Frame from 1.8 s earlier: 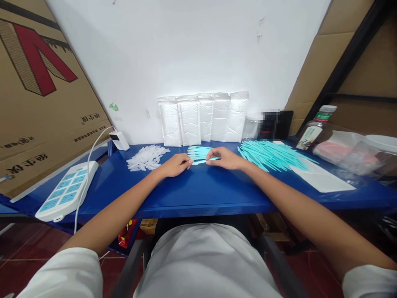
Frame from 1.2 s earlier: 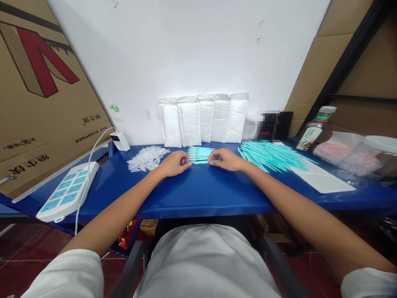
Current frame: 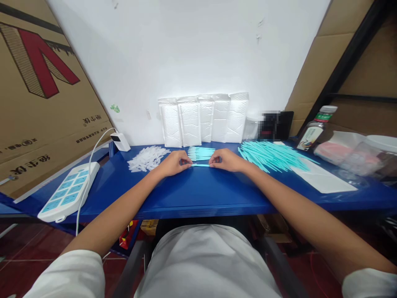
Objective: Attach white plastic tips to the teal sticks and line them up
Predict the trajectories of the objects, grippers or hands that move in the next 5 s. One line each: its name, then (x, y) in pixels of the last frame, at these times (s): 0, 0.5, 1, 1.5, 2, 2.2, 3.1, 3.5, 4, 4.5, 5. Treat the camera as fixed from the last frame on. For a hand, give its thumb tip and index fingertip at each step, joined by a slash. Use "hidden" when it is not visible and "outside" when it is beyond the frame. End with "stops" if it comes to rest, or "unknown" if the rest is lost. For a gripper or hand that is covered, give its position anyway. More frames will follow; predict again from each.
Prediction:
teal stick: hidden hidden hidden hidden hidden hidden hidden hidden hidden (239, 152) (231, 144)
white plastic tip: hidden hidden hidden hidden hidden hidden hidden (164, 174) (165, 173) (178, 162) (186, 157)
left hand: (193, 165)/(193, 165) (192, 166)/(193, 166) (192, 162)/(189, 165) (190, 160)/(188, 165) (192, 162)/(191, 164) (194, 167)/(194, 166) (194, 169)/(195, 164) (184, 158)/(183, 158) (169, 177)/(162, 175) (182, 165)/(177, 165) (187, 158)/(186, 159)
right hand: (212, 166)/(210, 167) (211, 166)/(212, 167) (211, 164)/(212, 166) (211, 162)/(213, 164) (213, 162)/(210, 164) (212, 166)/(208, 166) (213, 164)/(208, 164) (217, 156)/(212, 153) (240, 146)/(242, 146) (241, 158)/(245, 155) (235, 149)/(236, 154)

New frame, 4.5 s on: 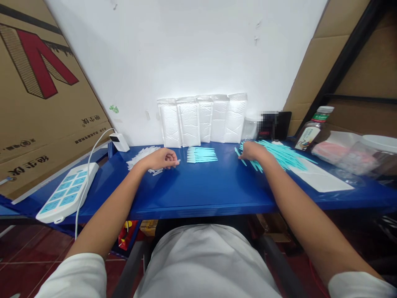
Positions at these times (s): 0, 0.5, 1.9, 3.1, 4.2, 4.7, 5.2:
teal stick: (238, 152) (230, 144) (215, 150) (205, 156) (201, 166) (201, 163) (205, 163)
white plastic tip: (177, 162) (185, 157) (186, 155) (190, 157) (190, 168) (190, 163) (191, 163)
left hand: (181, 166)/(177, 165) (186, 158)/(185, 159) (188, 157)/(187, 158) (194, 160)/(192, 160) (195, 169)/(191, 167) (191, 164)/(191, 164) (166, 171)/(164, 165)
right hand: (240, 158)/(244, 155) (234, 149)/(235, 154) (214, 149)/(216, 151) (208, 156)/(212, 157) (208, 164)/(211, 165) (207, 161)/(209, 163) (247, 153)/(253, 152)

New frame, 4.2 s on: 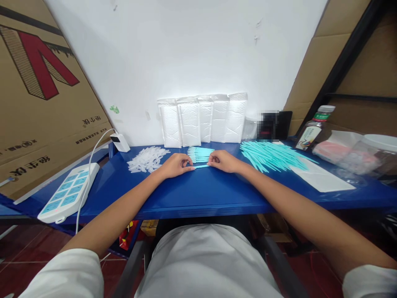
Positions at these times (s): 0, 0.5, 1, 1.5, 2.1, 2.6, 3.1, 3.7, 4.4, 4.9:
teal stick: hidden hidden hidden hidden (244, 135) (214, 146) (210, 149) (206, 155) (209, 146) (218, 145)
white plastic tip: hidden hidden hidden (157, 174) (172, 152) (183, 152) (187, 155) (191, 158) (197, 149) (210, 147)
left hand: (195, 169)/(192, 168) (192, 164)/(191, 164) (167, 171)/(164, 165) (158, 176)/(155, 172) (177, 158)/(173, 160) (185, 155)/(181, 161) (190, 158)/(184, 165) (193, 162)/(186, 168) (188, 154)/(188, 156) (186, 156)/(186, 158)
right hand: (209, 164)/(211, 165) (207, 161)/(209, 163) (247, 153)/(254, 152) (247, 159)/(253, 155) (250, 136)/(252, 135) (215, 144)/(217, 150) (212, 149)/(213, 153) (207, 155)/(211, 160) (213, 144)/(214, 150) (224, 145)/(224, 149)

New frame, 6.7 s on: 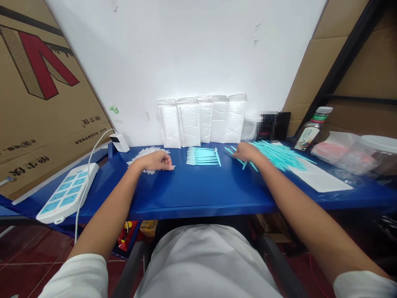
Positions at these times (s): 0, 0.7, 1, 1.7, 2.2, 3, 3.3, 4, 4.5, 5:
teal stick: (228, 152) (209, 150) (207, 154) (209, 152) (208, 154) (208, 152) (209, 151) stops
white plastic tip: (172, 167) (186, 155) (188, 155) (188, 155) (188, 155) (188, 155) (188, 154) (188, 154) stops
left hand: (175, 170)/(169, 169) (188, 156)/(187, 156) (189, 157)/(188, 156) (189, 157)/(188, 156) (190, 158)/(189, 158) (190, 158)/(189, 158) (190, 157)/(188, 157) (189, 155)/(188, 155) (188, 153)/(187, 154) (187, 152)/(186, 152)

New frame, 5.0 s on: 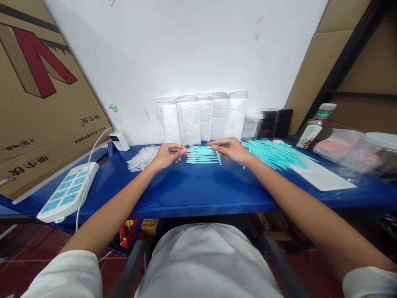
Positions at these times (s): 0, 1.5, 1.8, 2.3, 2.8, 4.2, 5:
teal stick: (208, 147) (206, 148) (199, 153) (195, 167) (183, 153) (185, 158) (185, 158)
white plastic tip: (187, 150) (189, 151) (185, 148) (199, 161) (184, 142) (186, 149) (186, 149)
left hand: (187, 151)/(186, 151) (192, 153)/(190, 155) (186, 147)/(185, 146) (199, 165)/(200, 165) (188, 154)/(184, 155) (167, 150)/(167, 148) (168, 164)/(164, 162)
right hand: (212, 148)/(207, 146) (209, 149)/(208, 147) (207, 157)/(209, 158) (198, 173)/(200, 178) (199, 163)/(202, 168) (248, 151)/(251, 150) (234, 137)/(235, 143)

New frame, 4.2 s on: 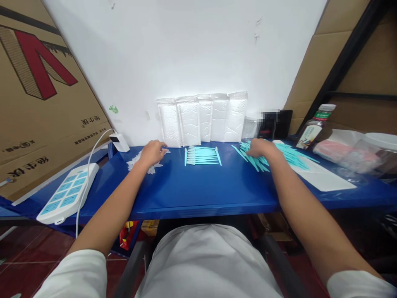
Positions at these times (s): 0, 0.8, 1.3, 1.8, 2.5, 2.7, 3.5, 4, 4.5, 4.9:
teal stick: hidden (231, 138) (213, 145) (206, 151) (205, 153) (205, 154) (225, 152) (223, 155) stops
white plastic tip: hidden (165, 158) (182, 151) (188, 151) (192, 154) (194, 155) (221, 148) stops
left hand: (167, 150)/(167, 148) (168, 165)/(164, 163) (182, 149)/(181, 148) (188, 153)/(187, 150) (195, 157)/(192, 156) (196, 158)/(194, 157) (186, 152)/(186, 153) (180, 151)/(180, 151) (178, 151)/(178, 152) (155, 150)/(154, 149)
right hand: (248, 152)/(251, 150) (233, 138)/(235, 144) (217, 145)/(218, 150) (209, 153)/(206, 155) (206, 156)/(202, 157) (204, 157)/(201, 159) (227, 154)/(228, 156) unknown

